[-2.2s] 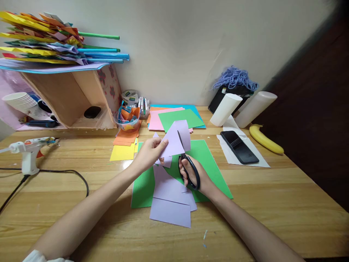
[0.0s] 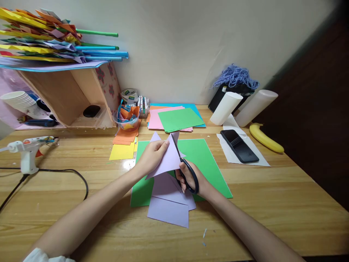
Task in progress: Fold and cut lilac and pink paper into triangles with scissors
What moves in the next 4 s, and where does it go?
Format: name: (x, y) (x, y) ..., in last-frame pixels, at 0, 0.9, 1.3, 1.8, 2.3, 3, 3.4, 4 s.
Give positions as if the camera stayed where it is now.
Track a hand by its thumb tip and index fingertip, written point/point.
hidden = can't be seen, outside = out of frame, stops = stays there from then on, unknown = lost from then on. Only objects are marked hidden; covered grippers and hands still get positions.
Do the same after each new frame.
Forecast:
black-handled scissors: (183, 164) (186, 157) (215, 139) (212, 141) (199, 147) (203, 144) (190, 155) (188, 159)
small lilac paper triangle: (168, 158) (171, 160) (200, 139) (200, 144) (203, 142) stops
lilac paper piece: (155, 136) (155, 136) (155, 136) (160, 147) (175, 135) (182, 140) (166, 116) (177, 127)
left hand: (184, 144)/(178, 157) (185, 147)/(179, 159) (170, 145)/(163, 141) (169, 145)/(166, 143) (176, 137)/(173, 138) (185, 149)/(180, 155) (170, 133)/(168, 142) (178, 141)/(174, 150)
right hand: (192, 166)/(191, 176) (193, 160)/(195, 171) (218, 145)/(224, 150) (217, 144)/(223, 150) (199, 155)/(204, 154) (208, 147)/(212, 149) (211, 156)/(195, 168) (206, 159)/(194, 171)

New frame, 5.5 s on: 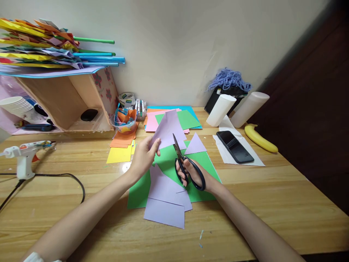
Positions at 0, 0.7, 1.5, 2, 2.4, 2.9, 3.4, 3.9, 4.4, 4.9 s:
black-handled scissors: (183, 161) (182, 161) (183, 160) (182, 160) (183, 160) (183, 159) (180, 168) (180, 168) (178, 169) (179, 171)
lilac paper piece: (168, 132) (168, 132) (170, 135) (169, 135) (172, 139) (169, 140) (165, 154) (164, 155) (162, 157) (164, 161)
left hand: (175, 143)/(171, 151) (173, 142)/(170, 152) (177, 145)/(171, 155) (178, 144)/(172, 155) (181, 149)/(174, 159) (181, 149)/(178, 156) (179, 146)/(175, 157) (179, 147)/(175, 158) (174, 143)/(172, 154) (177, 147)/(171, 159)
right hand: (198, 163)/(191, 174) (192, 164)/(191, 173) (194, 161)/(191, 172) (191, 162)/(191, 172) (197, 159)/(190, 172) (192, 160)/(192, 171) (193, 167)/(188, 180) (188, 169)/(189, 179) (189, 170)/(186, 181) (198, 167)/(184, 184)

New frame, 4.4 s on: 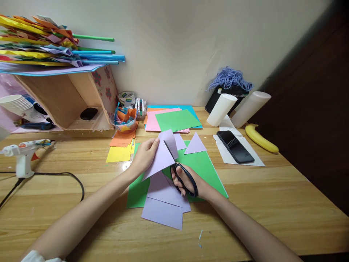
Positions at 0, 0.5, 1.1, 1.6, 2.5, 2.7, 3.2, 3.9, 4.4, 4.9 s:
black-handled scissors: (178, 168) (179, 170) (178, 170) (178, 170) (180, 168) (180, 168) (181, 172) (179, 169) (181, 163) (204, 143)
lilac paper piece: (161, 156) (163, 161) (163, 160) (163, 160) (163, 162) (163, 163) (162, 166) (162, 168) (163, 167) (189, 144)
left hand: (173, 143)/(171, 154) (176, 147)/(170, 158) (175, 146)/(169, 158) (175, 145)/(169, 157) (179, 147)/(172, 159) (179, 147)/(172, 159) (174, 144)/(172, 152) (178, 147)/(173, 156) (176, 146)/(173, 154) (178, 156)/(173, 155)
right hand: (189, 170)/(186, 180) (198, 167)/(184, 184) (192, 170)/(185, 183) (187, 171)/(185, 181) (187, 171)/(187, 181) (186, 171)/(187, 179) (188, 172)/(187, 181) (188, 172)/(187, 181) (190, 164)/(190, 176) (207, 149)/(212, 152)

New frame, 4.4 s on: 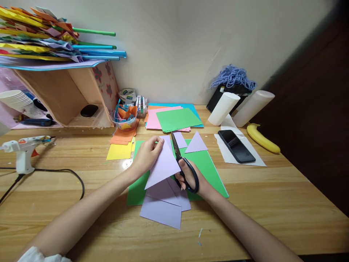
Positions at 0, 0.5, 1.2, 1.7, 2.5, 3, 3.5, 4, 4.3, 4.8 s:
black-handled scissors: (182, 162) (205, 142) (211, 139) (208, 142) (183, 159) (182, 162) stops
lilac paper piece: (164, 165) (190, 143) (196, 144) stops
pointed lilac paper with slit: (164, 191) (164, 191) (169, 191) (168, 149) (156, 120) (158, 121) (168, 130) stops
rectangular lilac paper: (161, 212) (161, 212) (164, 211) (167, 159) (163, 155) stops
left hand: (177, 144)/(174, 153) (178, 154)/(174, 153) (178, 188)/(174, 180) (173, 154)/(168, 144) (165, 131)/(162, 140) (166, 132)/(164, 140) (174, 138)/(172, 146) stops
right hand: (191, 163)/(191, 174) (209, 148)/(213, 151) (221, 144)/(223, 149) (216, 144)/(221, 151) (203, 163)/(188, 172) (202, 166)/(188, 176) (202, 165)/(187, 174) (203, 165)/(187, 174) (202, 165)/(188, 175) (197, 167)/(191, 175)

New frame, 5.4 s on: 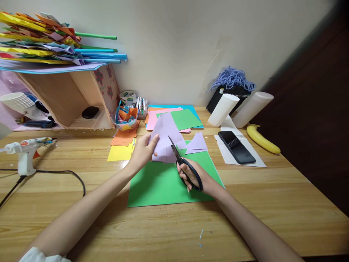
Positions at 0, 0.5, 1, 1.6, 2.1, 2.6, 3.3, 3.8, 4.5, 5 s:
pointed lilac paper with slit: (167, 134) (168, 135) (168, 134) (168, 136) (169, 137) (169, 140) (170, 144) (171, 145) (171, 145) (164, 156)
left hand: (174, 139)/(172, 146) (175, 140)/(172, 148) (175, 141)/(173, 147) (175, 141)/(172, 149) (176, 142)/(171, 152) (177, 144)/(172, 154) (177, 147)/(175, 156) (179, 149)/(176, 159) (179, 150)/(176, 160) (176, 146)/(174, 157)
right hand: (194, 167)/(192, 175) (205, 163)/(188, 177) (201, 165)/(188, 177) (194, 166)/(191, 174) (198, 163)/(189, 175) (191, 164)/(191, 173) (191, 162)/(193, 175) (197, 161)/(191, 177) (189, 164)/(191, 175) (187, 169)/(193, 178)

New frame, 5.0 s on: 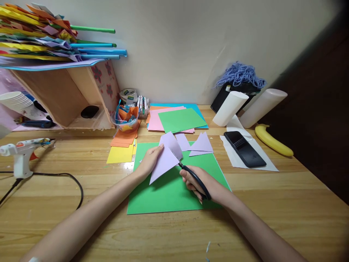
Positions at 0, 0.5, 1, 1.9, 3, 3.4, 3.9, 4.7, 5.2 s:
pointed lilac paper with slit: (166, 158) (169, 159) (168, 160) (168, 164) (165, 168) (165, 170) (164, 170) (167, 175) (167, 175)
left hand: (178, 148)/(176, 159) (183, 154)/(180, 165) (182, 153)/(179, 165) (181, 152)/(177, 162) (178, 152)/(172, 162) stops
right hand: (191, 173)/(197, 183) (199, 168)/(195, 186) (195, 172)/(196, 185) (204, 168)/(192, 188) (197, 173)/(194, 187) (195, 175)/(192, 189) (192, 177)/(193, 187) (193, 178)/(194, 190) (193, 179)/(194, 191)

